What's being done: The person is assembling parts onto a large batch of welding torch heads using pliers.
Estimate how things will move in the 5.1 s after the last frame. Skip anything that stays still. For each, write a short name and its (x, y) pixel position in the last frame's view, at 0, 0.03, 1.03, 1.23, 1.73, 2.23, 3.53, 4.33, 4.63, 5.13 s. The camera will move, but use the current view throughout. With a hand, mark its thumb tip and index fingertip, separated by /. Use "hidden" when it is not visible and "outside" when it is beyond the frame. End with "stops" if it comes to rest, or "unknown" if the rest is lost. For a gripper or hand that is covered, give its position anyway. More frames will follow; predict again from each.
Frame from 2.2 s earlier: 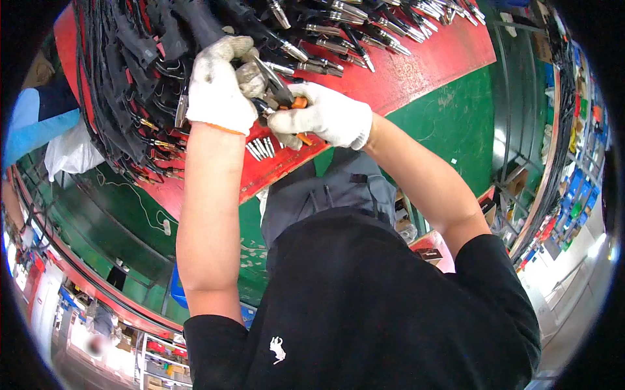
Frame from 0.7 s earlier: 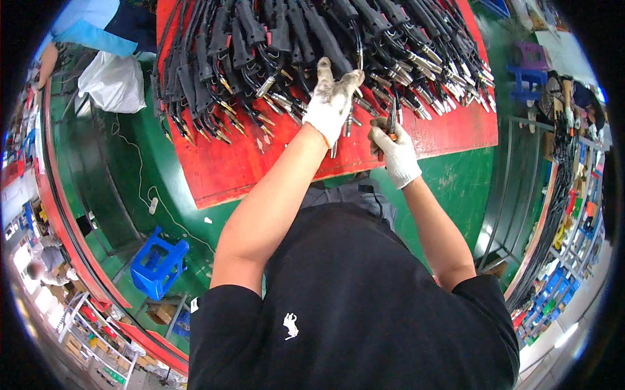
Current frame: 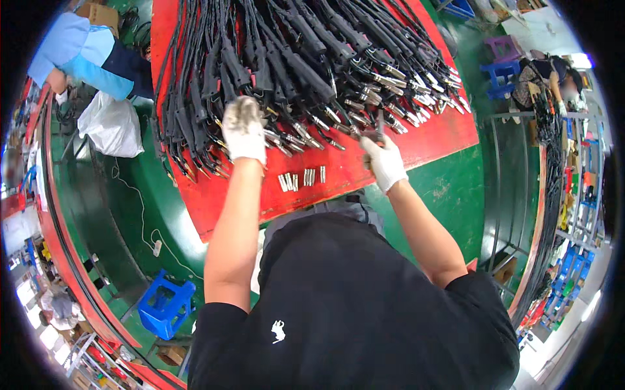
orange-handled needle-nose pliers: (380, 135) (384, 137) (292, 160) (282, 155) (274, 132) (274, 134) (361, 158) (332, 190) (367, 200) (419, 189)
black welding torch: (235, 66) (235, 66) (249, 51) (235, 49) (233, 48) (233, 48) (226, 37) hidden hidden hidden
silver torch nozzle: hidden hidden (250, 107) (242, 99) (242, 96) (244, 97) (349, 122) hidden hidden hidden
bunch of silver torch nozzles: (301, 179) (301, 179) (301, 179) (301, 179) (301, 179) (301, 179) (301, 179) (315, 173) (326, 170) (306, 167)
left hand: (259, 96)/(263, 97) (249, 95)/(250, 95) (252, 63)/(254, 69) (238, 59)/(242, 63) (234, 58)/(238, 61) (237, 59)/(243, 62) (230, 47)/(233, 58) (321, 167)/(282, 158) (326, 158)/(307, 149) (305, 158)/(295, 148)
right hand: (363, 136)/(362, 137) (366, 138)/(365, 138) (285, 175)/(286, 169) (276, 169)/(278, 162) (265, 152)/(268, 147) (266, 151)/(268, 142) (350, 171)/(353, 171) (336, 203)/(337, 195) (371, 211)/(370, 204) (418, 198)/(419, 193)

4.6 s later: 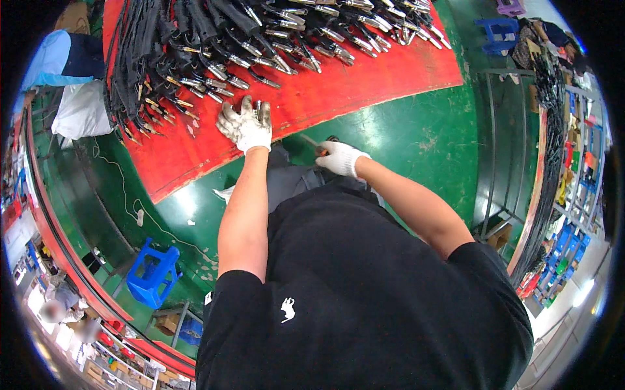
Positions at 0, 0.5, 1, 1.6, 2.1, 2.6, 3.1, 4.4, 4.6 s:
orange-handled needle-nose pliers: (318, 149) (386, 137) (362, 116) (334, 111) (325, 119) (339, 121) (331, 115) (267, 62) (247, 38)
bunch of silver torch nozzles: (251, 115) (231, 112) (224, 118) (224, 217) (227, 241) hidden hidden hidden hidden
silver torch nozzle: hidden hidden hidden (225, 139) (225, 139) (210, 128) (236, 251) hidden hidden
silver torch nozzle: hidden hidden hidden hidden hidden hidden hidden (274, 0) outside
left hand: (268, 105)/(246, 97) (245, 107)/(235, 98) (241, 110)/(239, 106) (227, 196)/(222, 191) (224, 230)/(221, 230) (226, 126)/(220, 122) (239, 226)/(235, 230) (253, 12)/outside (241, 0)/outside
right hand: (321, 161)/(324, 154) (383, 147)/(387, 142) (361, 128)/(365, 120) (340, 122)/(343, 114) (325, 131)/(326, 120) (341, 132)/(344, 121) (336, 121)/(338, 120) (253, 71)/(243, 74) (233, 46)/(225, 50)

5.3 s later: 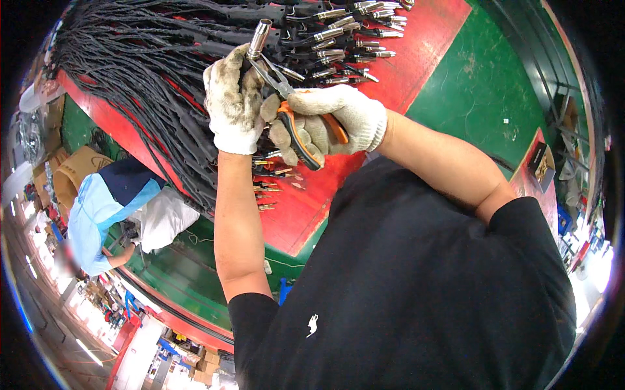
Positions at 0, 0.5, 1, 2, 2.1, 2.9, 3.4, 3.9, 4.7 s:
orange-handled needle-nose pliers: (291, 101) (274, 89) (259, 73) (271, 73) (274, 71) (270, 74) (286, 76) (294, 65) (328, 16)
black welding torch with red trigger: (232, 78) (223, 75) (221, 72) (228, 66) (229, 68) (231, 63) (241, 62) (236, 62) (242, 67)
silver torch nozzle: (259, 38) (249, 32) (239, 28) (253, 21) (255, 24) (251, 18) (278, 19) (268, 17) (286, 24)
left hand: (261, 71)/(249, 48) (255, 68)/(237, 51) (243, 62)/(237, 49) (254, 59)/(240, 42) (256, 61)/(241, 44) (251, 54)/(244, 42) (279, 63)/(260, 37) (268, 58)/(252, 35) (279, 53)/(272, 40)
right hand: (294, 97)/(273, 118) (285, 77)/(264, 96) (262, 46)/(234, 67) (273, 47)/(241, 69) (278, 42)/(248, 63) (260, 89)/(250, 93) (284, 66)/(266, 75) (290, 43)/(266, 63) (302, 24)/(298, 18)

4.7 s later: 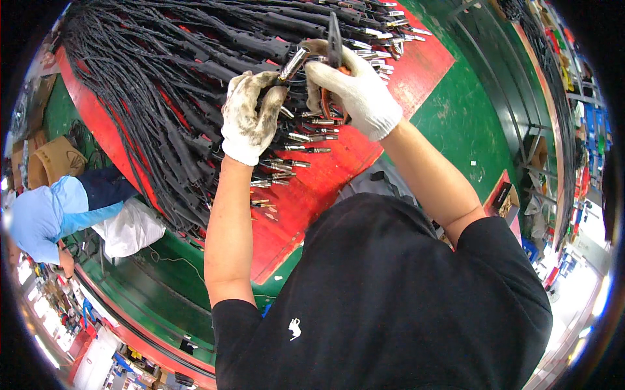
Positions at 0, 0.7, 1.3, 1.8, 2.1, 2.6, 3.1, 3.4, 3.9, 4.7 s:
orange-handled needle-nose pliers: (334, 64) (332, 66) (339, 64) (338, 61) (337, 63) (319, 88) (314, 90) (310, 79) (294, 77) (305, 70)
black welding torch with red trigger: (244, 96) (228, 110) (216, 105) (221, 106) (221, 106) (216, 94) (215, 87) (217, 86) (215, 83) (211, 88)
silver torch nozzle: (294, 63) (303, 73) (306, 66) (310, 68) (310, 64) (283, 40) (276, 38) (282, 40) (281, 32) (278, 39)
left hand: (280, 89)/(277, 76) (292, 91)/(287, 78) (300, 78)/(287, 69) (304, 81)/(289, 72) (304, 78)/(288, 70) (282, 64)/(265, 59) (271, 67)/(258, 56) stops
right hand: (311, 68)/(306, 60) (314, 56)/(308, 65) (326, 50)/(318, 52) (327, 47)/(315, 55) (328, 45)/(315, 51) (309, 71)/(302, 73) (311, 102)/(310, 83) (311, 87)/(307, 68) (285, 89)/(288, 75) (305, 78)/(302, 63)

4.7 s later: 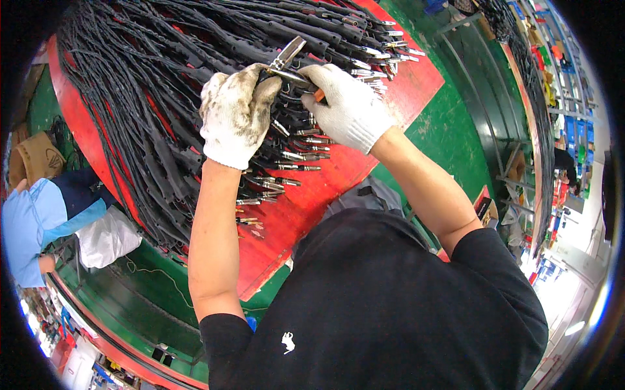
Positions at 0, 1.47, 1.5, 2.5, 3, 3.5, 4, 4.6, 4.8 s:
orange-handled needle-nose pliers: (311, 88) (351, 162) (347, 168) (334, 237) (341, 212) (335, 209) (335, 194) (377, 181) (380, 192)
black welding torch with red trigger: (211, 99) (214, 131) (214, 133) (219, 155) (221, 155) (227, 152) (219, 131) (205, 156) hidden
silver torch nozzle: (288, 53) (257, 162) (254, 167) (272, 211) (294, 197) (292, 196) (303, 187) (351, 177) (349, 192)
left hand: (276, 83)/(263, 69) (250, 167)/(248, 156) (244, 171)/(246, 160) (270, 202)/(265, 189) (282, 201)/(278, 184) (241, 182)/(252, 174) (228, 139)/(239, 142) (208, 163)/(213, 171) (214, 166)/(224, 172)
right hand: (310, 97)/(308, 80) (355, 185)/(351, 176) (351, 190)/(347, 180) (335, 264)/(335, 261) (344, 233)/(350, 228) (337, 228)/(340, 221) (341, 216)/(339, 209) (387, 193)/(379, 188) (388, 206)/(382, 199)

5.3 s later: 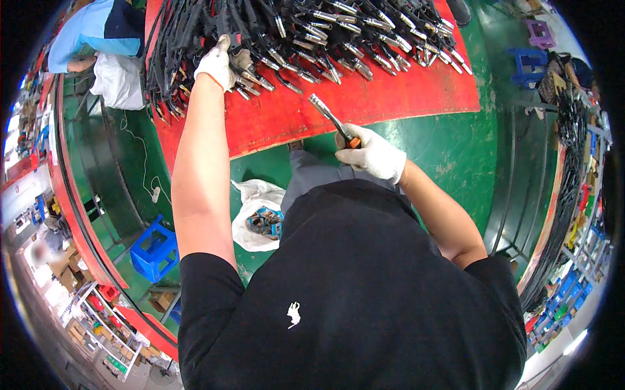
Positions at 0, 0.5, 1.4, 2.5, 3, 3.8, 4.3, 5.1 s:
orange-handled needle-nose pliers: (348, 137) (345, 121) (334, 135) (349, 116) (331, 128) (333, 125) (319, 114) (302, 110)
silver torch nozzle: (319, 105) (320, 87) (304, 109) (271, 164) hidden hidden hidden hidden
left hand: (228, 37)/(235, 45) (246, 34)/(254, 38) (302, 104)/(310, 102) (272, 159)/(268, 153) (259, 238)/(257, 235) (286, 49)/(290, 61) (169, 78)/(173, 78) (251, 53)/(246, 60)
right hand: (341, 157)/(348, 150) (339, 138)/(346, 133) (331, 150)/(336, 143) (344, 128)/(347, 124) (330, 144)/(333, 136) (323, 133)/(333, 131) (310, 123)/(319, 123) (294, 121)/(301, 116)

